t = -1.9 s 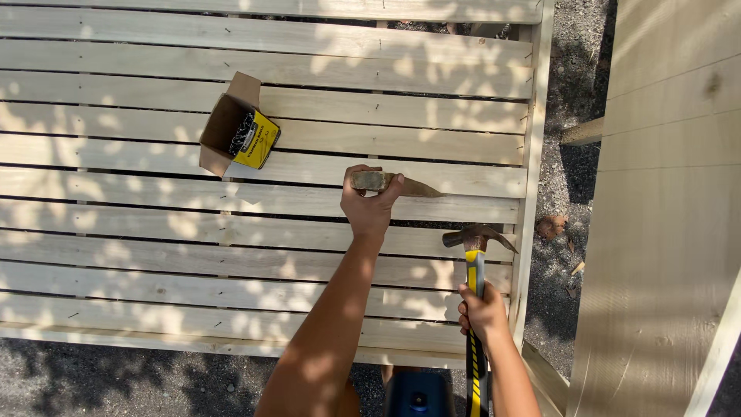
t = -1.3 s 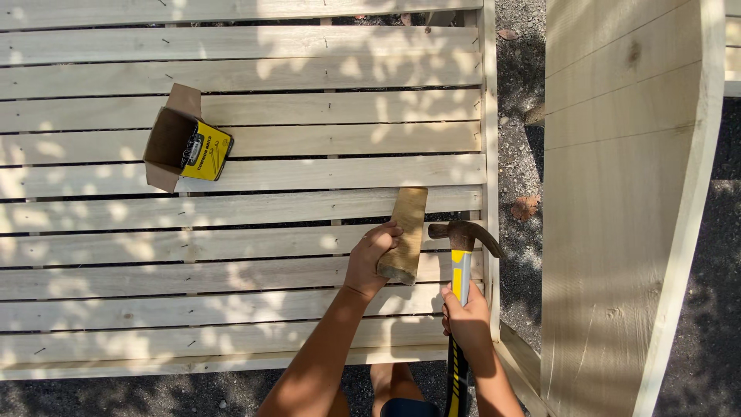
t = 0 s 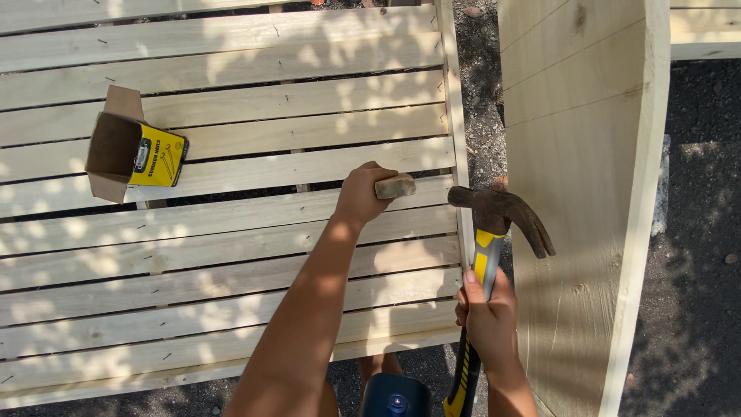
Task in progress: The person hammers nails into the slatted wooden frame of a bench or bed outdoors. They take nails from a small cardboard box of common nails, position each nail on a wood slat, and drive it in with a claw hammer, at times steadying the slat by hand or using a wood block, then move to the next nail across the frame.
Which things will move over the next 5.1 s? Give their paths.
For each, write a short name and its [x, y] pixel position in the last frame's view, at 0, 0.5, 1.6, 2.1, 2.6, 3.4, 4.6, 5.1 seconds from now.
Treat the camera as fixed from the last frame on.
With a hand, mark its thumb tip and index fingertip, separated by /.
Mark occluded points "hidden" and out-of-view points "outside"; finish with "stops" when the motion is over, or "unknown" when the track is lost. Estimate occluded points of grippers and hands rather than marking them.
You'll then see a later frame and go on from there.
claw hammer with yellow and black handle: [483, 266] [443, 269] [407, 285] [471, 263] [484, 263] [485, 263] [441, 256] [443, 275]
tapered wood block: [395, 186] [371, 183] [368, 226] [373, 201] [399, 200] [328, 146] [305, 115] [305, 115]
left hand: [393, 193]/[400, 174] [379, 193]/[382, 170] [377, 236]/[380, 211] [383, 208]/[382, 182] [405, 211]/[409, 183] [310, 148]/[303, 144] [357, 234]/[357, 199] [399, 209]/[382, 178]
right hand: [469, 272]/[466, 280] [432, 270]/[432, 276] [399, 311]/[409, 314] [460, 256]/[457, 262] [472, 259]/[477, 263] [473, 261]/[472, 269] [430, 258]/[431, 266] [431, 276]/[437, 285]

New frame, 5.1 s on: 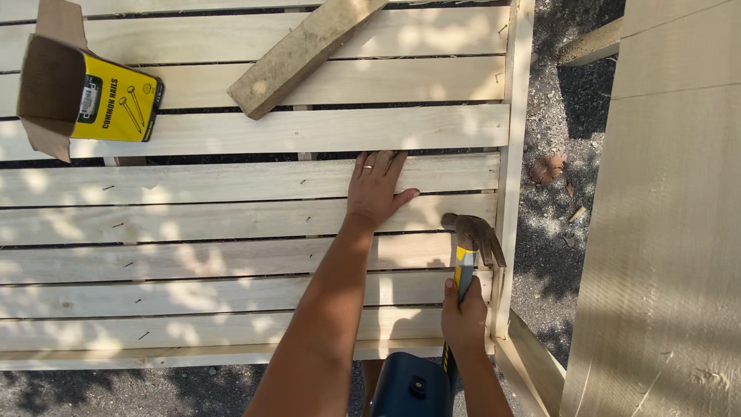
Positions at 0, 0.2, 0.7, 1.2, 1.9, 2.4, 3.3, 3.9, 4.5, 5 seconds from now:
claw hammer with yellow and black handle: [463, 278] [462, 277] [484, 271] [506, 248] [512, 248] [522, 247] [533, 247] [510, 241] [496, 234] [498, 228]
right hand: [449, 278]/[454, 289] [448, 284]/[452, 292] [466, 271]/[464, 279] [487, 246]/[487, 255] [490, 252]/[491, 260] [493, 247]/[498, 251] [499, 241]/[506, 243] [487, 245]/[492, 254] [483, 231]/[493, 236] [483, 229]/[486, 241]

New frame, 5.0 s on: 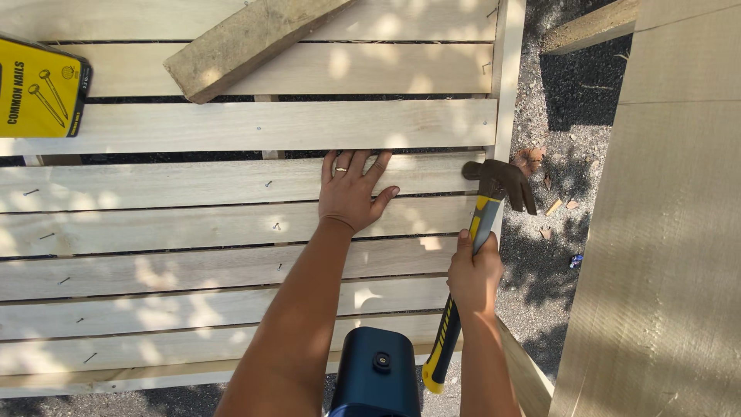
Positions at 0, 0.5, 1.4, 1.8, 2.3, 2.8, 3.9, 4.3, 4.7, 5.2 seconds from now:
claw hammer with yellow and black handle: [480, 232] [477, 231] [467, 207] [386, 197] [333, 188] [337, 191] [420, 250] [416, 258] [449, 254] [477, 208]
tapered wood block: [255, 41] [255, 41] [255, 41] [255, 41] [255, 41] [255, 41] [300, 90] [355, 38] outside outside
left hand: [396, 188]/[388, 153] [391, 190]/[386, 152] [338, 170]/[356, 127] [324, 167]/[341, 129] [235, 201]/[255, 145] [243, 191]/[256, 143] [293, 98]/[242, 67] [240, 13]/[262, 48] [353, 103]/[344, 83] [443, 145]/[446, 102]
right hand: [465, 233]/[467, 245] [459, 229]/[457, 241] [446, 203]/[446, 216] [371, 197]/[374, 215] [318, 188]/[329, 203] [322, 193]/[338, 196] [398, 248]/[398, 255] [395, 259]/[397, 267] [435, 250]/[436, 254] [463, 211]/[462, 223]

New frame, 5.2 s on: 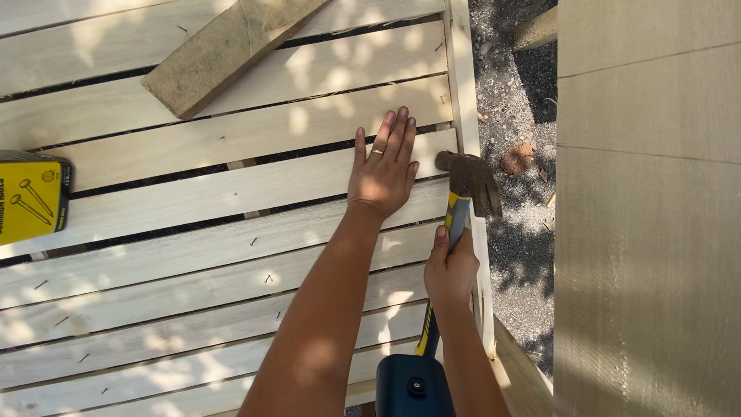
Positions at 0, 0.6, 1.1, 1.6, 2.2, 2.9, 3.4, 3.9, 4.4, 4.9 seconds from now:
claw hammer with yellow and black handle: [456, 222] [459, 228] [367, 229] [303, 239] [304, 228] [316, 230] [359, 232] [400, 263] [448, 268] [432, 259]
tapered wood block: [232, 46] [232, 46] [232, 46] [232, 46] [232, 46] [232, 46] [232, 46] [258, 60] [364, 167] [369, 154]
left hand: [414, 164]/[409, 123] [415, 162]/[411, 120] [214, 166]/[170, 142] [213, 144]/[184, 110] [222, 144]/[195, 110] [225, 140]/[199, 105] [209, 123]/[160, 90] [271, 159]/[228, 115] [353, 213]/[323, 229] [363, 164]/[332, 176]
right hand: [441, 229]/[444, 239] [441, 230]/[444, 240] [358, 236]/[365, 244] [296, 257]/[310, 244] [307, 251]/[323, 249] [309, 241]/[326, 241] [350, 234]/[357, 251] [383, 272]/[387, 284] [429, 271]/[432, 281] [412, 268]/[414, 274]

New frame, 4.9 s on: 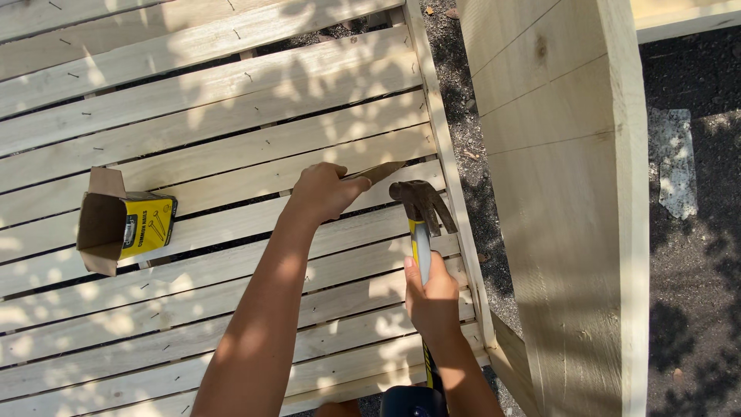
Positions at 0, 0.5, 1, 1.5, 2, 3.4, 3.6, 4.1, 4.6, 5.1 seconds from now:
claw hammer with yellow and black handle: [420, 249] [405, 235] [439, 251] [433, 227] [426, 232] [382, 272] [382, 272] [382, 272] [382, 272] [390, 287]
tapered wood block: [370, 177] [385, 167] [379, 173] [373, 162] [345, 124] [281, 112] stops
left hand: [368, 187]/[348, 198] [376, 184]/[375, 160] [377, 185]/[370, 166] [372, 173]/[363, 154] [310, 135]/[303, 123] [384, 182]/[380, 180] stops
right hand: [408, 259]/[411, 266] [398, 260]/[412, 250] [427, 273]/[432, 273] [426, 237]/[429, 250] [422, 238]/[424, 252] [385, 172]/[391, 175] [387, 172]/[392, 175] [390, 178]/[394, 178] [388, 174]/[395, 177] [385, 299]/[395, 278]

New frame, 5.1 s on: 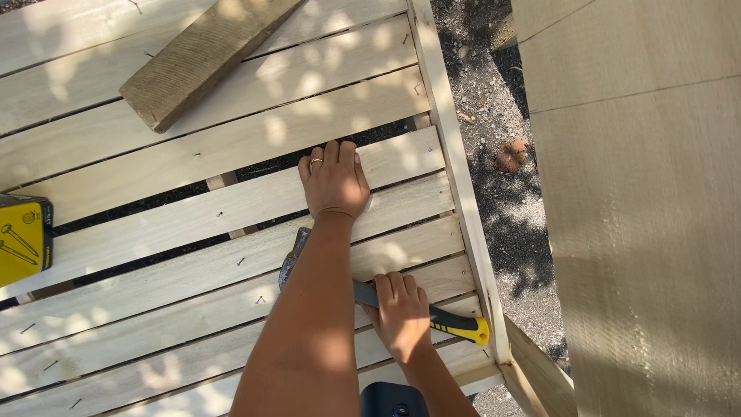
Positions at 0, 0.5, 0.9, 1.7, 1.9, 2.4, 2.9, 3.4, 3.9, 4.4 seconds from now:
claw hammer with yellow and black handle: [370, 295] [443, 276] [443, 216] [457, 207] [485, 210] [487, 218] [459, 207] [448, 207] [455, 202] [443, 218]
right hand: [365, 306]/[377, 281] [432, 299]/[434, 303] [441, 234]/[452, 230] [452, 223]/[462, 233] [465, 238]/[468, 246] [455, 239]/[462, 245] [448, 224]/[458, 233] [448, 219]/[457, 227] [450, 215]/[456, 230] [431, 230]/[436, 246]

